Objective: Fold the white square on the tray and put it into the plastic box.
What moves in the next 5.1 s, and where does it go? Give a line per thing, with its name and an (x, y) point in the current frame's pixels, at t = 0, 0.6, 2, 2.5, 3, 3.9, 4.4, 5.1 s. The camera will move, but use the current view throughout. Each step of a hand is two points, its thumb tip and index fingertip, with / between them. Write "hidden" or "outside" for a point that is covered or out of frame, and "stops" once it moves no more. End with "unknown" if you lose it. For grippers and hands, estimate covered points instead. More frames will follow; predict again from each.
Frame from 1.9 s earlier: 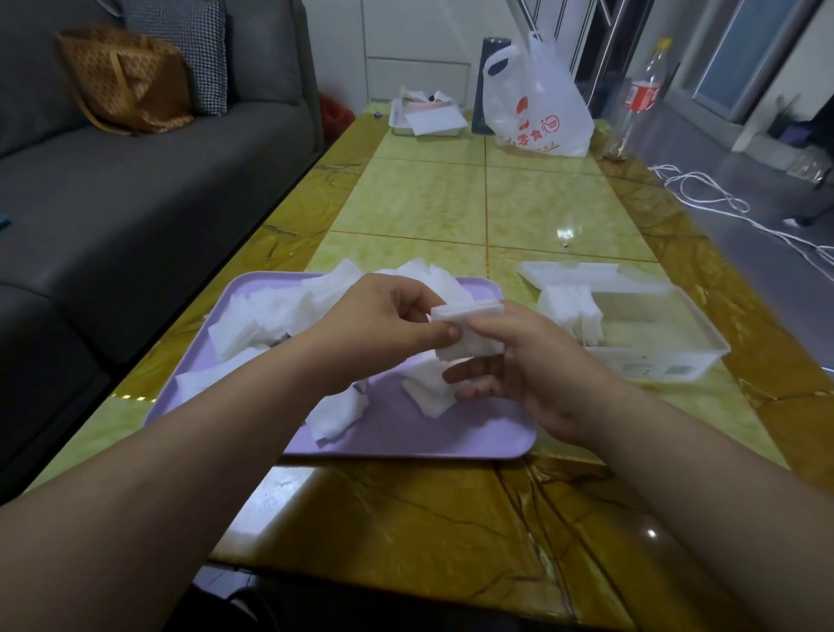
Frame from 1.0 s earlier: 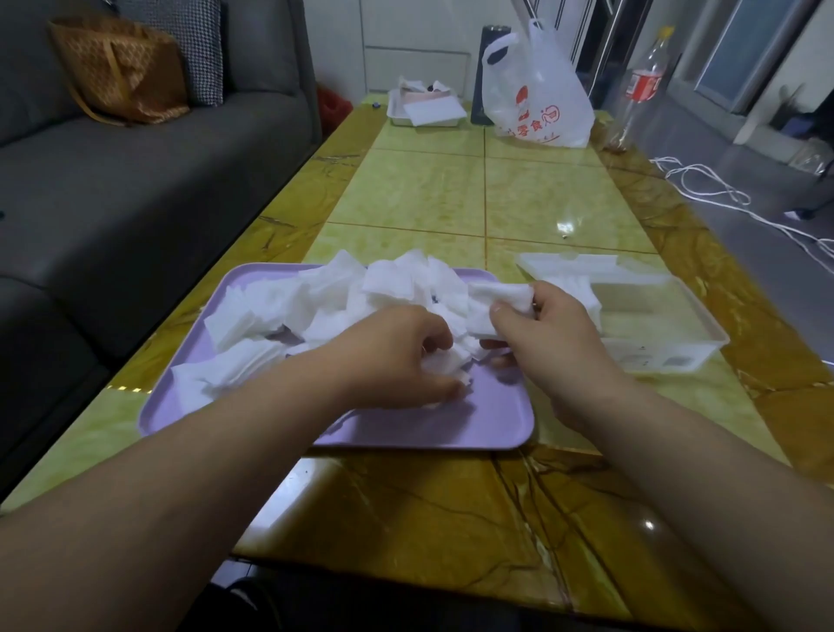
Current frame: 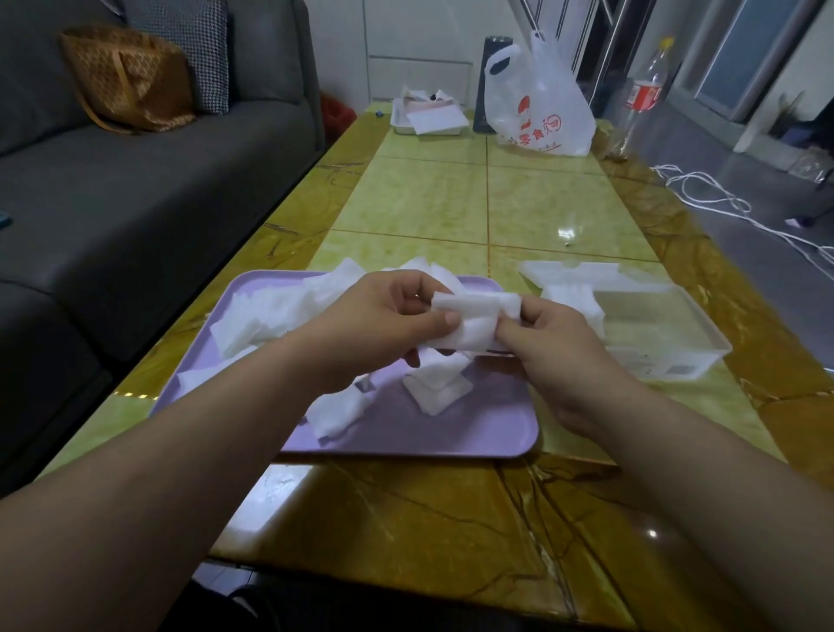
stack of white cotton squares: (480, 321) (465, 328) (479, 333) (466, 344) (488, 333) (466, 340) (462, 342) (467, 327)
white cotton square: (438, 394) (438, 394) (438, 394) (438, 394) (448, 377) (461, 343) (460, 345) (465, 327)
left hand: (448, 319)/(446, 316) (452, 320)/(438, 318) (440, 339)/(448, 332) (450, 338)/(445, 333) (455, 392)/(432, 363) (456, 340)/(455, 318) (463, 340)/(450, 322) (439, 300)/(445, 298)
right hand: (492, 319)/(475, 314) (476, 316)/(451, 322) (475, 340)/(460, 330) (477, 353)/(449, 345) (485, 329)/(479, 330) (478, 364)/(450, 344) (470, 347)/(444, 338) (482, 345)/(455, 327)

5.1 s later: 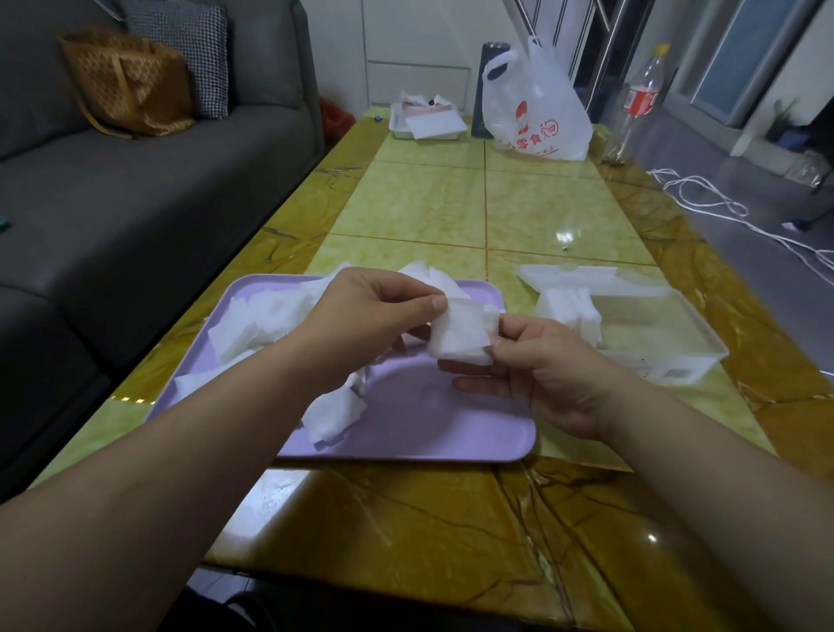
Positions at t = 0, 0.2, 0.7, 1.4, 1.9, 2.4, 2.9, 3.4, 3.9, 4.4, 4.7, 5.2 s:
stack of white cotton squares: (464, 331) (460, 334) (467, 334) (550, 306) (663, 309) (603, 330) (611, 327) stops
bunch of white cotton squares: hidden hidden hidden hidden (477, 326) (477, 326) (491, 338) (474, 359) (465, 358) (478, 316) stops
clear plastic box: (628, 332) (628, 332) (628, 332) (628, 332) (628, 332) (620, 353) (635, 340) stops
left hand: (437, 304)/(442, 302) (438, 312)/(443, 308) (464, 332)/(440, 297) (511, 311)/(512, 311) (567, 364)/(572, 357) (571, 389)/(581, 371) (467, 357)/(495, 314) (451, 355)/(474, 344) (456, 355)/(456, 359) (456, 317)/(460, 303) (455, 323)/(458, 314) (466, 350)/(460, 339)
right hand: (480, 349)/(452, 331) (476, 350)/(448, 334) (461, 346)/(447, 335) (540, 301)/(533, 296) (651, 304)/(655, 291) (601, 322)/(595, 319) (623, 325)/(613, 288) (545, 313)/(510, 295) (489, 374)/(471, 335) (483, 328)/(480, 330) (487, 330)/(479, 328) (488, 330)/(482, 320)

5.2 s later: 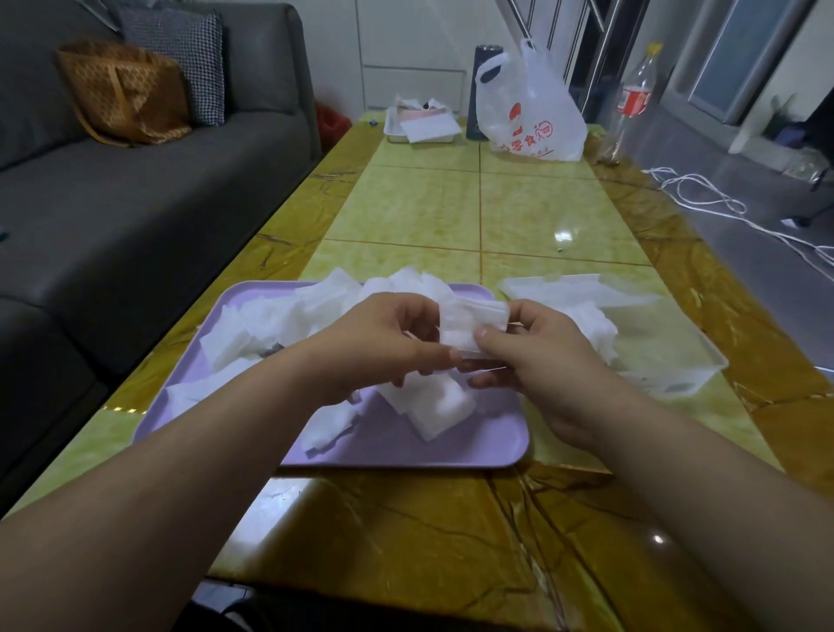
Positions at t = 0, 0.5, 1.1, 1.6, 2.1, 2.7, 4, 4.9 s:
bunch of white cotton squares: (472, 326) (473, 330) (479, 327) (470, 332) (475, 334) (473, 348) (453, 362) (471, 345)
left hand: (456, 355)/(450, 344) (449, 356)/(455, 340) (443, 335)/(438, 346) (456, 335)/(450, 338) (462, 340)/(448, 327) (416, 406)/(425, 371) (443, 361)/(438, 344) (447, 424)/(422, 391)
right hand: (479, 335)/(473, 325) (485, 310)/(472, 304) (504, 304)/(489, 312) (489, 309)/(463, 318) (481, 333)/(466, 322) (480, 339)/(465, 337) (472, 347)/(448, 338) (485, 330)/(479, 313)

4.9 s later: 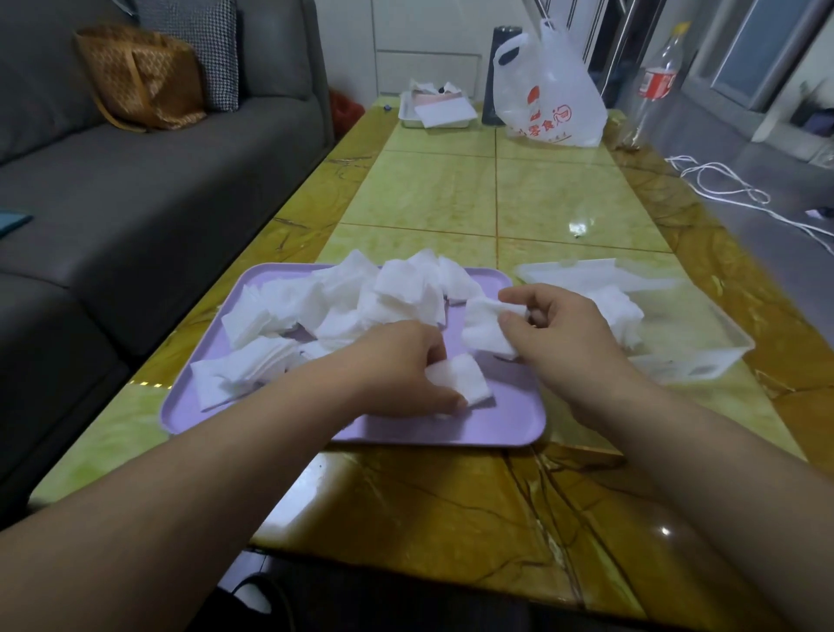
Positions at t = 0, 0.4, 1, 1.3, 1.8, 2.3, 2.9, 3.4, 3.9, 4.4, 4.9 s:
bunch of white cotton squares: (490, 326) (495, 325) (469, 334) (471, 338) (465, 340) (469, 351) (474, 311) (671, 253) (638, 307) (616, 316) (638, 317)
white cotton square: (460, 381) (459, 346) (468, 336) (469, 341) hidden hidden hidden hidden hidden hidden hidden
clear plastic box: (645, 327) (645, 327) (645, 327) (645, 327) (645, 327) (645, 327) (645, 327) (645, 327) (636, 350) (617, 350) (631, 335)
left hand: (464, 404)/(440, 372) (454, 368)/(463, 316) (448, 336)/(468, 290) (456, 338)/(467, 294) (462, 352)/(460, 304) (463, 382)/(443, 356) (481, 324)/(474, 319) (602, 338)/(606, 326) (599, 367)/(598, 373) (593, 356)/(592, 344) (361, 357)/(331, 297)
right hand: (504, 312)/(497, 295) (508, 320)/(499, 305) (485, 333)/(475, 314) (483, 328)/(472, 314) (477, 355)/(464, 322) (485, 368)/(464, 308) (493, 323)/(492, 275) (666, 253)/(682, 255) (634, 304)/(652, 298) (638, 286)/(631, 284) (425, 364)/(411, 330)

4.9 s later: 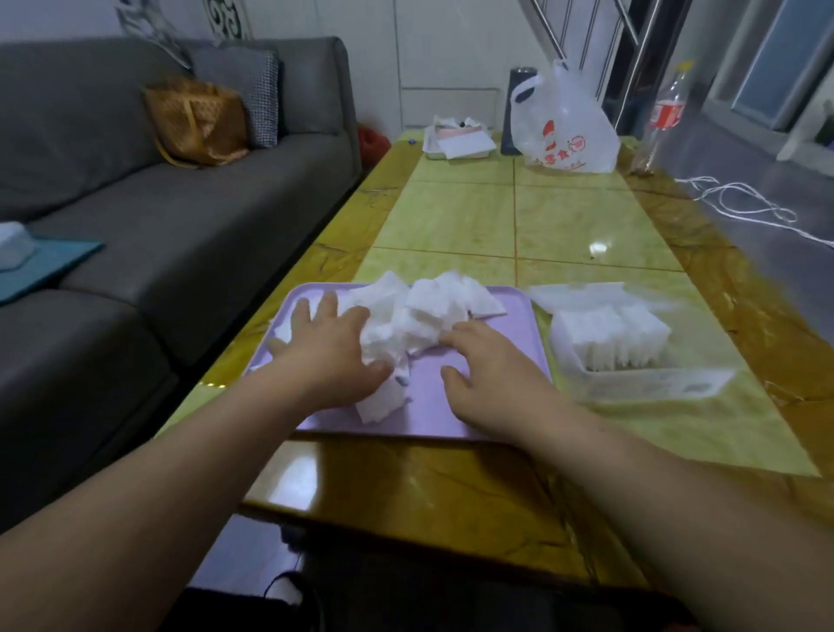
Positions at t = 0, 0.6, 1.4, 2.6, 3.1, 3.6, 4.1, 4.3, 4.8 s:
small stack of white cotton squares: hidden (328, 314) (366, 333) (460, 305) (479, 322) (474, 317) (504, 307) (500, 313) (481, 317)
pile of loose white cotton squares: (378, 332) (435, 322) (422, 322) (438, 291) stops
left hand: (392, 363)/(365, 312) (454, 381)/(452, 330) (352, 336)/(370, 300) (451, 291)/(458, 285) (462, 322)/(464, 305) (473, 336)/(474, 320) (462, 345)/(438, 312) (439, 335)/(441, 323) (462, 335)/(468, 304)
right hand: (448, 369)/(435, 340) (460, 366)/(456, 346) (433, 382)/(421, 358) (482, 324)/(475, 311) (488, 318)/(479, 307) (494, 313)/(483, 319) (512, 321)/(506, 317) (509, 324)/(502, 320) (486, 325)/(487, 315)

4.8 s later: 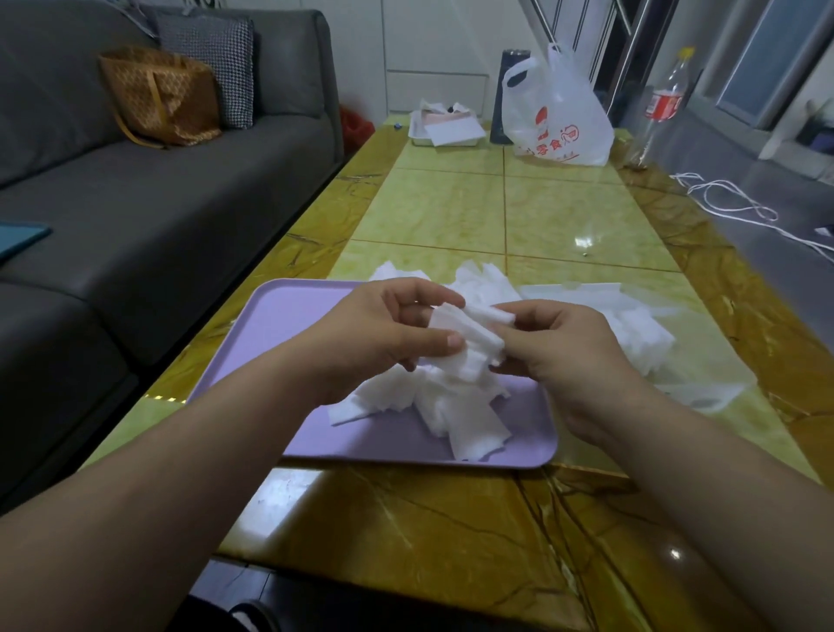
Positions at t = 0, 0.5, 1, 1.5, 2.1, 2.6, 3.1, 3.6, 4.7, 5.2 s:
small stack of white cotton squares: (477, 327) (458, 337) (466, 337) (473, 342) (492, 348) (467, 341) (468, 335) (466, 323) (478, 329) (474, 333)
white cotton square: (476, 426) (476, 426) (476, 426) (476, 426) (468, 420) (462, 347) (466, 337) (464, 323) (478, 329) (474, 333)
left hand: (454, 346)/(461, 309) (452, 328)/(439, 325) (458, 339)/(450, 335) (466, 337)/(461, 333) (467, 425)/(460, 387) (440, 348)/(434, 349) (455, 329)/(443, 329) (456, 325)/(438, 330) (447, 316)/(451, 334) (440, 313)/(447, 330)
right hand: (481, 333)/(483, 322) (480, 331)/(464, 322) (471, 345)/(462, 326) (474, 316)/(457, 321) (499, 368)/(483, 347) (471, 369)/(467, 344) (474, 334)/(452, 327) (471, 361)/(456, 328) (476, 379)/(468, 297) (478, 378)/(462, 310)

